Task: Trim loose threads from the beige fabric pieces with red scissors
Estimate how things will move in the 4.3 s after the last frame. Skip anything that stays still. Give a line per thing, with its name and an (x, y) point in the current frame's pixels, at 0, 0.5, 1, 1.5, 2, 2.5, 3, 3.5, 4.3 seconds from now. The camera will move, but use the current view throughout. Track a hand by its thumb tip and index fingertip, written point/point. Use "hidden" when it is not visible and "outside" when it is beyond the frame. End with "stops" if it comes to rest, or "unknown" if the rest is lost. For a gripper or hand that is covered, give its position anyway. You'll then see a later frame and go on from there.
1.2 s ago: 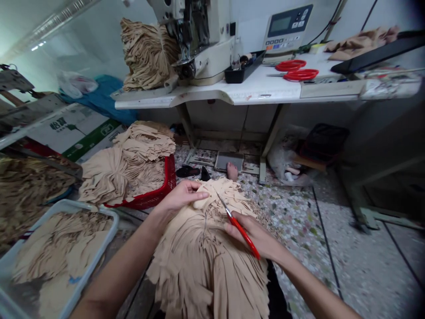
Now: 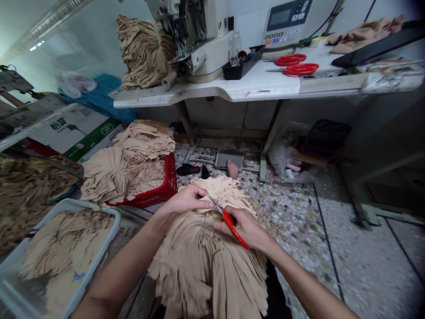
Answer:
red-handled scissors: (228, 221) (245, 205) (226, 187) (257, 190) (247, 191) (240, 191) (236, 217) (230, 219) (232, 225)
left hand: (215, 207)/(213, 208) (202, 203)/(202, 204) (208, 194)/(210, 190) (212, 198)/(210, 195) (220, 201)/(218, 197) (222, 211)/(220, 211) (210, 192)/(210, 192) (212, 197)/(211, 200) (211, 199)/(210, 202)
right hand: (217, 225)/(232, 225) (229, 210)/(241, 212) (221, 188)/(229, 187) (242, 191)/(251, 198) (225, 199)/(237, 196) (221, 192)/(232, 192) (224, 219)/(235, 224) (218, 223)/(231, 226) (221, 224)/(229, 237)

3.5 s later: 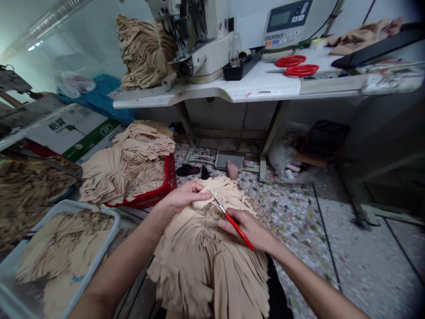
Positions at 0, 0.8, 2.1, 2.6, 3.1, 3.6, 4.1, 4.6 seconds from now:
red-handled scissors: (232, 221) (233, 227) (226, 226) (232, 216) (217, 183) (251, 186) (257, 206) (240, 219)
left hand: (213, 198)/(212, 202) (212, 201)/(211, 203) (214, 213)/(212, 215) (205, 221)/(202, 223) (189, 232)/(188, 230) (213, 191)/(217, 186) (217, 188)/(214, 185) (217, 190)/(218, 190)
right hand: (219, 224)/(232, 228) (223, 225)/(230, 239) (213, 230)/(227, 234) (217, 219)/(232, 224) (215, 183)/(221, 181) (238, 184)/(246, 187) (247, 205)/(254, 215) (228, 219)/(236, 226)

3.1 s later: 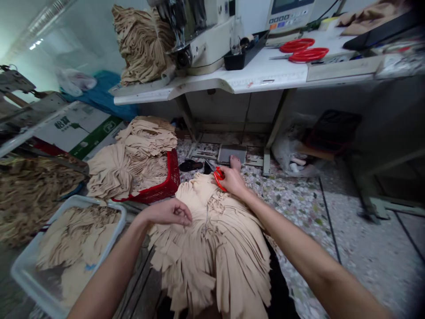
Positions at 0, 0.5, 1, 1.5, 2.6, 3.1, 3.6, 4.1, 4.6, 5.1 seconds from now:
red-handled scissors: (218, 177) (254, 180) (259, 200) (241, 213) (238, 216) (236, 216) (237, 212) (250, 188) (251, 175) (258, 189)
left hand: (191, 225)/(191, 224) (215, 186)/(218, 180) (218, 183)/(216, 180) (218, 185)/(219, 184) (222, 194)/(221, 196) (223, 197)/(223, 198) unknown
right hand: (216, 178)/(223, 176) (240, 179)/(248, 182) (249, 199)/(256, 209) (229, 213)/(238, 219) (225, 220)/(236, 223) (223, 220)/(237, 224) (223, 214)/(239, 219) (234, 191)/(244, 193) (243, 176)/(247, 177) (242, 192)/(251, 196)

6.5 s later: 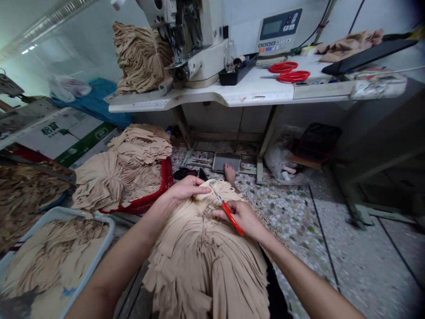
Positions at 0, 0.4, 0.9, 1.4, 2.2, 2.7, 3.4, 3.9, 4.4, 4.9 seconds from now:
red-handled scissors: (227, 210) (228, 213) (226, 204) (249, 205) (253, 210) (238, 195) (235, 210) (231, 213) (233, 211) (230, 215)
left hand: (213, 192)/(213, 192) (214, 195)/(216, 195) (204, 199)/(204, 200) (196, 195)/(192, 198) (204, 210)/(202, 208) (214, 198)/(210, 192) (207, 190)/(207, 189) (212, 197)/(212, 195) (212, 198)/(213, 198) (216, 206)/(216, 205)
right hand: (216, 212)/(230, 218) (217, 215)/(227, 222) (214, 208)/(227, 216) (236, 207)/(247, 217) (238, 211)/(249, 220) (219, 201)/(229, 202) (222, 215)/(237, 215) (220, 216)/(234, 214) (224, 214)/(239, 217) (219, 220)/(233, 217)

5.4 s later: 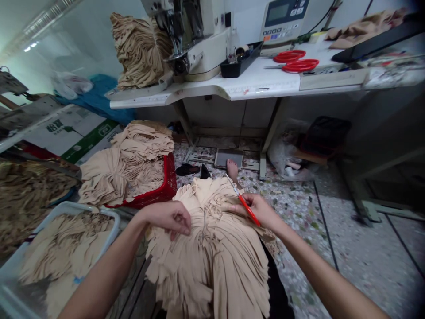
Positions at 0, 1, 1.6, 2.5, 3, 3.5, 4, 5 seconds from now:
red-handled scissors: (244, 203) (247, 203) (234, 190) (235, 210) (231, 209) (234, 207) (226, 207) (245, 207)
left hand: (192, 231)/(191, 232) (202, 205)/(199, 204) (211, 192)/(209, 191) (209, 191)/(211, 188) (211, 193)/(213, 192) (213, 193)/(213, 194) (212, 199)/(212, 199) (215, 186)/(215, 182)
right hand: (231, 208)/(245, 210) (233, 209)/(247, 213) (216, 200)/(226, 195) (226, 214)/(239, 212) (221, 212)/(233, 210) (224, 211)/(237, 211) (216, 211)/(230, 209) (234, 213)/(247, 217)

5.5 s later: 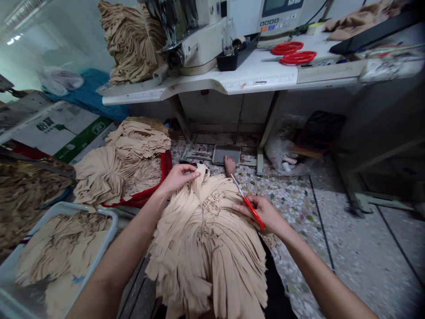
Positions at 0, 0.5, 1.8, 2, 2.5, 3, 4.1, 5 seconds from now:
red-handled scissors: (248, 203) (240, 208) (228, 206) (225, 203) (243, 198) (232, 191) (236, 162) (235, 172)
tied bundle of beige fabric pieces: (207, 242) (206, 239) (208, 239) (208, 240) (207, 240) (207, 242) (202, 240) (204, 234)
left hand: (201, 177)/(200, 175) (207, 186)/(207, 183) (209, 195)/(210, 195) (210, 198)/(210, 198) (188, 204)/(186, 207) (205, 183)/(205, 177) (179, 222)/(178, 224) (202, 180)/(202, 180)
right hand: (236, 208)/(248, 213) (227, 210)/(241, 210) (217, 212)/(230, 209) (213, 209)/(229, 207) (230, 203)/(244, 206) (219, 198)/(230, 199) (223, 162)/(227, 164) (218, 173)/(227, 178)

